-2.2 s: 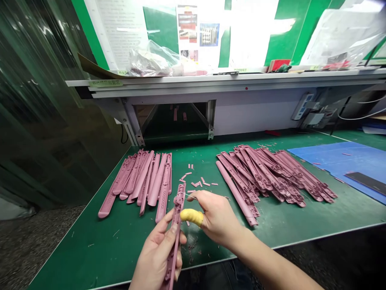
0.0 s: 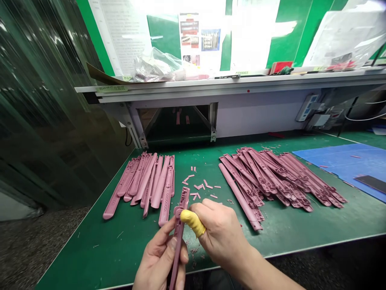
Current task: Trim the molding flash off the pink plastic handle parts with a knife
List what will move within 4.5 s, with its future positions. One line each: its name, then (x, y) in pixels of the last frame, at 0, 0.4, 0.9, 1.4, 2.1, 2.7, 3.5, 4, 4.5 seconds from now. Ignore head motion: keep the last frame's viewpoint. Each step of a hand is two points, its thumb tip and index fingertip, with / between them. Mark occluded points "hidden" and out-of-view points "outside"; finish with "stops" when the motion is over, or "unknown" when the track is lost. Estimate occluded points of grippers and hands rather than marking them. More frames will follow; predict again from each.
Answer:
red-handled trimming knife: (190, 209) (183, 289) (189, 272) (205, 260) (197, 248) (196, 241) (193, 239) (209, 253) (205, 261)
pink plastic handle part: (178, 240) (119, 222) (95, 230) (135, 221) (123, 220) (110, 231) (123, 233) (130, 234) (134, 233)
left hand: (175, 233)/(178, 217) (110, 210)/(123, 201) (111, 264)/(117, 229) (137, 217)/(103, 191) (144, 251)/(173, 243) (143, 259)/(171, 242) unknown
right hand: (188, 215)/(192, 223) outside (183, 272)/(177, 275) (179, 264)/(180, 270) (182, 258)/(197, 257) (186, 252)/(196, 252) (189, 242)/(193, 244) (192, 284)/(195, 244) (200, 288)/(200, 277)

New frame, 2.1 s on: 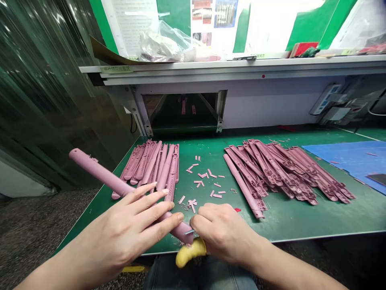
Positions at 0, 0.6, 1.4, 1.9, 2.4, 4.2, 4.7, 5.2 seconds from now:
red-handled trimming knife: (202, 227) (201, 221) (199, 218) (214, 232) (211, 238) hidden (202, 227) (253, 182)
pink plastic handle part: (133, 196) (122, 204) (133, 207) (139, 209) (144, 208) (164, 206) (175, 208) (245, 180)
right hand: (187, 235)/(202, 235) (191, 230)/(200, 230) (195, 221)/(198, 224) (198, 256)/(200, 224) (206, 259)/(205, 251) unknown

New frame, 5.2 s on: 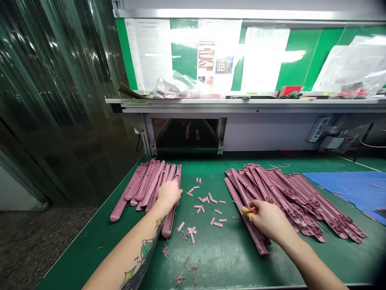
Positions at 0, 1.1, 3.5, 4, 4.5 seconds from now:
red-handled trimming knife: (254, 211) (218, 235) (205, 227) (198, 223) (203, 260)
pink plastic handle part: (172, 203) (184, 255) (176, 255) (184, 266) (166, 244)
left hand: (183, 180)/(180, 177) (190, 251)/(194, 246) (176, 234)/(180, 232) (184, 247)/(186, 241) (170, 201)/(174, 198)
right hand: (247, 210)/(250, 211) (212, 239)/(207, 225) (207, 232)/(199, 230) (193, 231)/(206, 236) unknown

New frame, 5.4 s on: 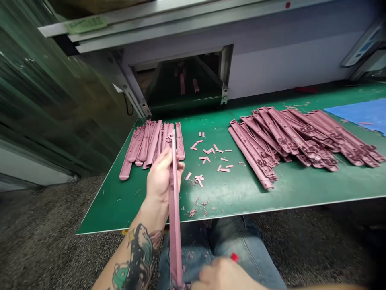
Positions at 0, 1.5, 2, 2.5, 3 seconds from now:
red-handled trimming knife: (229, 261) (197, 225) (200, 215) (234, 205) (213, 200)
pink plastic handle part: (174, 205) (97, 183) (137, 181) (152, 180) (145, 175)
left hand: (176, 154)/(177, 149) (89, 210)/(86, 174) unknown
right hand: outside/(205, 289) (198, 227)/(193, 227) (203, 215)/(197, 212) (200, 209)/(203, 216) (204, 229)/(208, 200)

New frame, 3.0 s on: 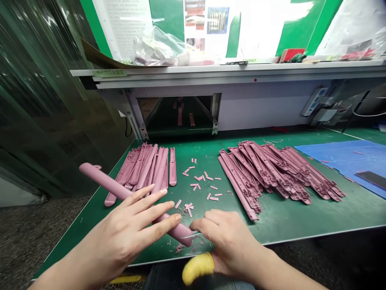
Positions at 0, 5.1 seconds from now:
red-handled trimming knife: (200, 234) (206, 196)
right hand: (190, 267)/(195, 233) (208, 207)/(198, 204)

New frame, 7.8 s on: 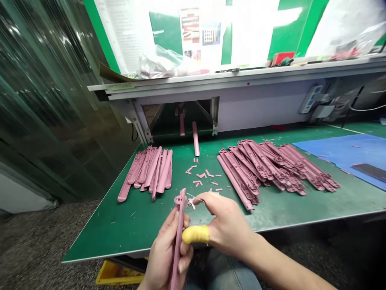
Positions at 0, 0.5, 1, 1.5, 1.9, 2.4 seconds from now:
red-handled trimming knife: (202, 202) (199, 286) (184, 260) (191, 235) (201, 249) (206, 216)
pink plastic handle part: (177, 243) outside (117, 212) (129, 199) (137, 191) (149, 216)
left hand: (181, 212)/(184, 205) (178, 271)/(188, 249) (113, 222)/(136, 188) unknown
right hand: (190, 242)/(197, 207) outside (187, 265)/(179, 259) (193, 234)/(188, 234) (179, 258)/(179, 244) (207, 218)/(208, 238)

